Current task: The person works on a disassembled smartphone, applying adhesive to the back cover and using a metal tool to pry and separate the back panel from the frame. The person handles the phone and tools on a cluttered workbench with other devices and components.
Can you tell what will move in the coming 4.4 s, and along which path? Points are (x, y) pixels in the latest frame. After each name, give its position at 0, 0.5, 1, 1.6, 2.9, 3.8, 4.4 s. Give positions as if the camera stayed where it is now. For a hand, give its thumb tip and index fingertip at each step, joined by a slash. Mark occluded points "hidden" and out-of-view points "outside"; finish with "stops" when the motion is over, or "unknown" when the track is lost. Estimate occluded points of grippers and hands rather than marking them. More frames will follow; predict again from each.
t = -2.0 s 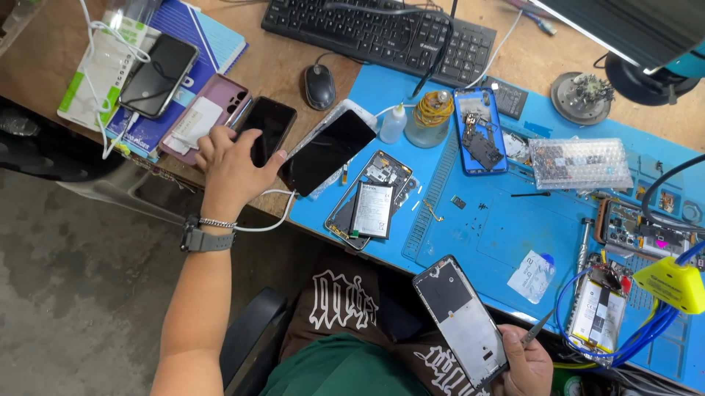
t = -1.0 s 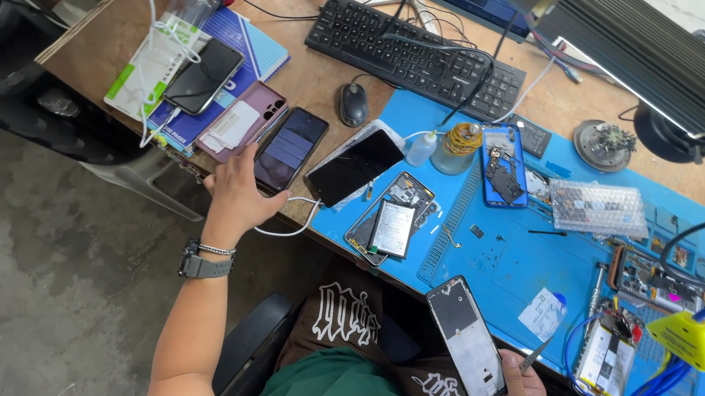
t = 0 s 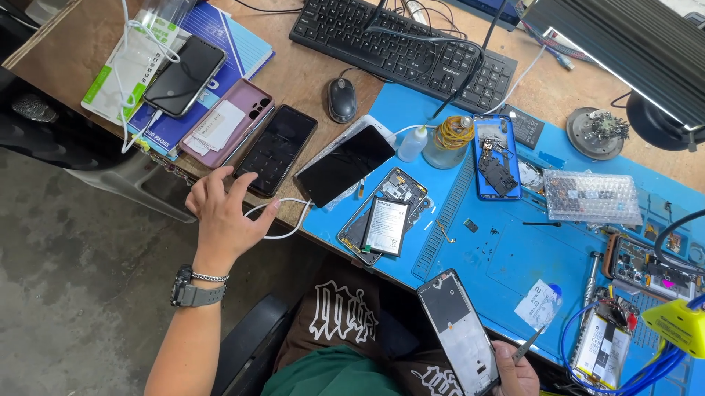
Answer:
silver and black phone frame: (460, 334) (461, 336) (461, 337) (460, 337) (461, 334) (460, 347) (463, 312)
metal tweezers: (525, 346) (525, 348) (525, 350) (526, 350) (526, 348) (525, 347) (508, 363)
left hand: (275, 205)/(256, 179) (286, 205)/(272, 179) (280, 197)/(258, 174) (287, 189)/(263, 154) (275, 194)/(237, 160) (441, 362)/(471, 293) (447, 343)/(448, 281)
right hand: (502, 344)/(494, 345) (502, 346)/(494, 345) (503, 347)/(494, 346) (502, 348)/(494, 347) (502, 345)/(495, 344) (503, 347)/(490, 351) (509, 375)/(511, 357)

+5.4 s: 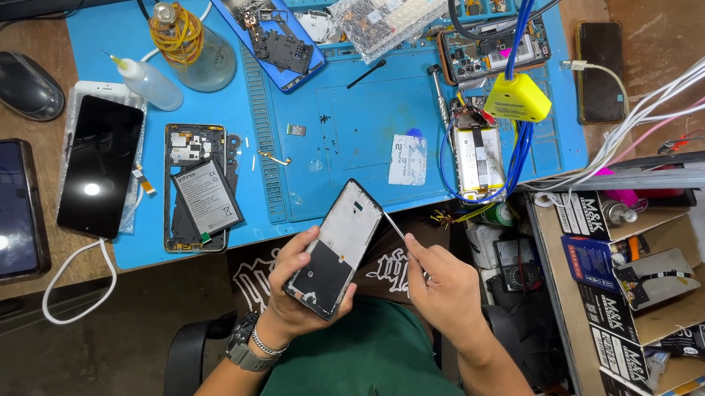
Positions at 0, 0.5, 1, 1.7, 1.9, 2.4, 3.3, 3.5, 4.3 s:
silver and black phone frame: (335, 250) (338, 252) (326, 244) (344, 252) (344, 251) (339, 249) (322, 240) (322, 242) (316, 239)
metal tweezers: (401, 236) (402, 235) (408, 227) (400, 234) (399, 233) (402, 228) (395, 225) (397, 224) (375, 205)
left hand: (352, 291)/(308, 259) (360, 291)/(313, 264) (345, 282)/(293, 244) (365, 291)/(322, 272) (365, 290)/(323, 270) (363, 288)/(316, 263) (340, 279)/(287, 242) (339, 279)/(287, 242) (337, 273)/(281, 244)
right hand: (414, 255)/(407, 236) (415, 249)/(407, 233) (414, 238)/(408, 220) (411, 250)/(405, 231) (413, 252)/(405, 231) (410, 245)/(407, 228) (410, 243)/(400, 220) (412, 242)/(401, 221) (395, 226)/(383, 215)

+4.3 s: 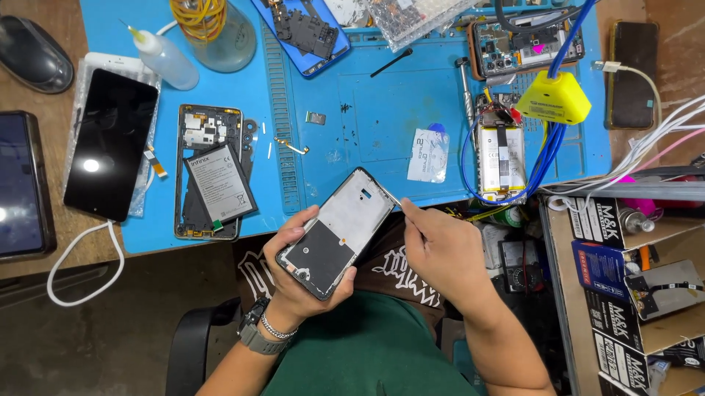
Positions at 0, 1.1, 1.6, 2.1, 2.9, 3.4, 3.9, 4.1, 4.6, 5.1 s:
silver and black phone frame: (336, 233) (330, 231) (353, 245) (331, 205) (326, 201) (326, 200) (328, 204) stops
metal tweezers: (397, 201) (391, 181) (434, 221) (429, 242) (412, 226) (410, 212) (405, 205) (428, 224) (415, 228) (415, 226)
left hand: (356, 269)/(300, 236) (345, 268)/(291, 229) (325, 280)/(319, 249) (346, 216)/(349, 213) (335, 207)/(344, 217) (336, 204)/(343, 218) (337, 206)/(342, 219) (337, 206)/(342, 219) (336, 213)/(343, 227) (341, 211)/(350, 229)
right hand: (415, 224)/(404, 213) (409, 191)/(394, 179) (440, 237)/(436, 230) (435, 264)/(434, 240) (426, 246)/(416, 228) (429, 230)/(415, 221) (412, 215)/(404, 206) (431, 233)/(424, 218) (426, 244)/(416, 235) (428, 241)/(415, 230)

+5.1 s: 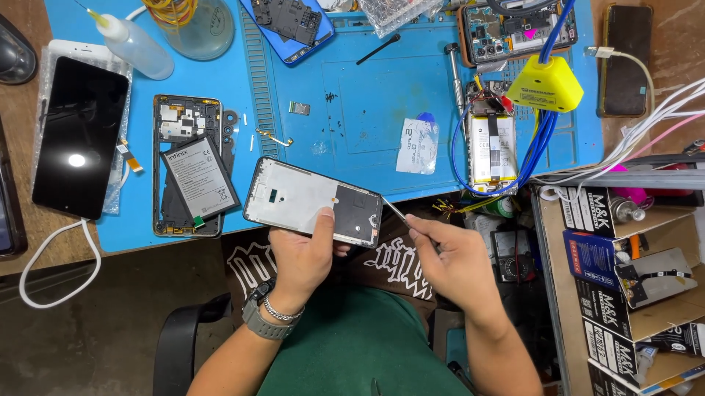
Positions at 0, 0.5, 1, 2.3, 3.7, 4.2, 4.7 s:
metal tweezers: (404, 219) (405, 212) (417, 225) (397, 205) (383, 198) (366, 191) (397, 210)
left hand: (327, 206)/(337, 224) (321, 201)/(329, 214) stops
right hand: (418, 234)/(405, 224) (417, 224)/(408, 216) (420, 233)/(415, 219) (412, 218)/(396, 210) (403, 213)/(391, 204) (380, 201)/(366, 193) (409, 224)/(400, 211)

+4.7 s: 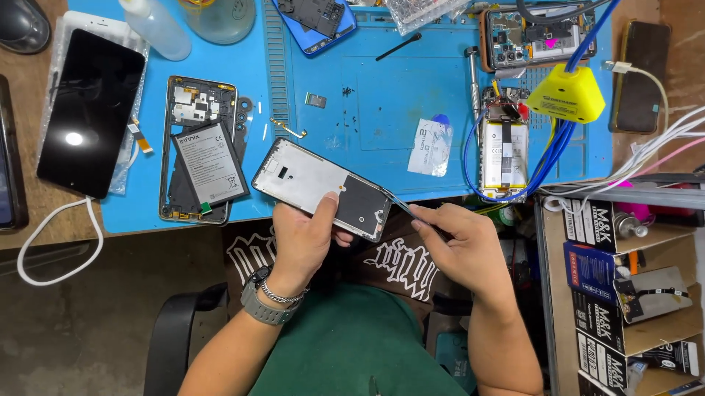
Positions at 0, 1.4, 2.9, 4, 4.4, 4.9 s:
metal tweezers: (409, 210) (406, 207) (396, 203) stops
right hand: (419, 225)/(412, 211) (415, 220)/(406, 209) (411, 220)/(402, 213) (404, 221)/(396, 212) (408, 222)/(398, 214) (410, 219)/(399, 214)

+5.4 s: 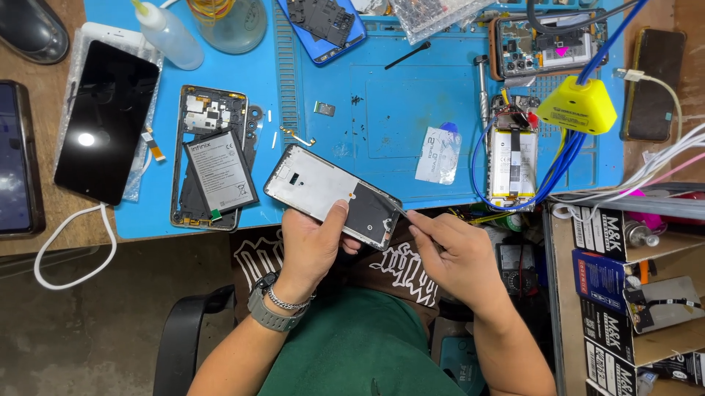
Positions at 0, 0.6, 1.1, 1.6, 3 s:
silver and black phone frame: (333, 197) (333, 198) (332, 198) (333, 198) (323, 221)
metal tweezers: (404, 213) (414, 217) (412, 216) (413, 214) (412, 246)
left hand: (343, 201)/(349, 213) (345, 202)/(349, 211) (344, 203)/(348, 211) (344, 204)/(348, 210) (354, 229)/(357, 225)
right hand: (418, 229)/(408, 221) (420, 224)/(412, 214) (420, 225)/(413, 213) (418, 221)/(408, 212) (415, 259)/(411, 238)

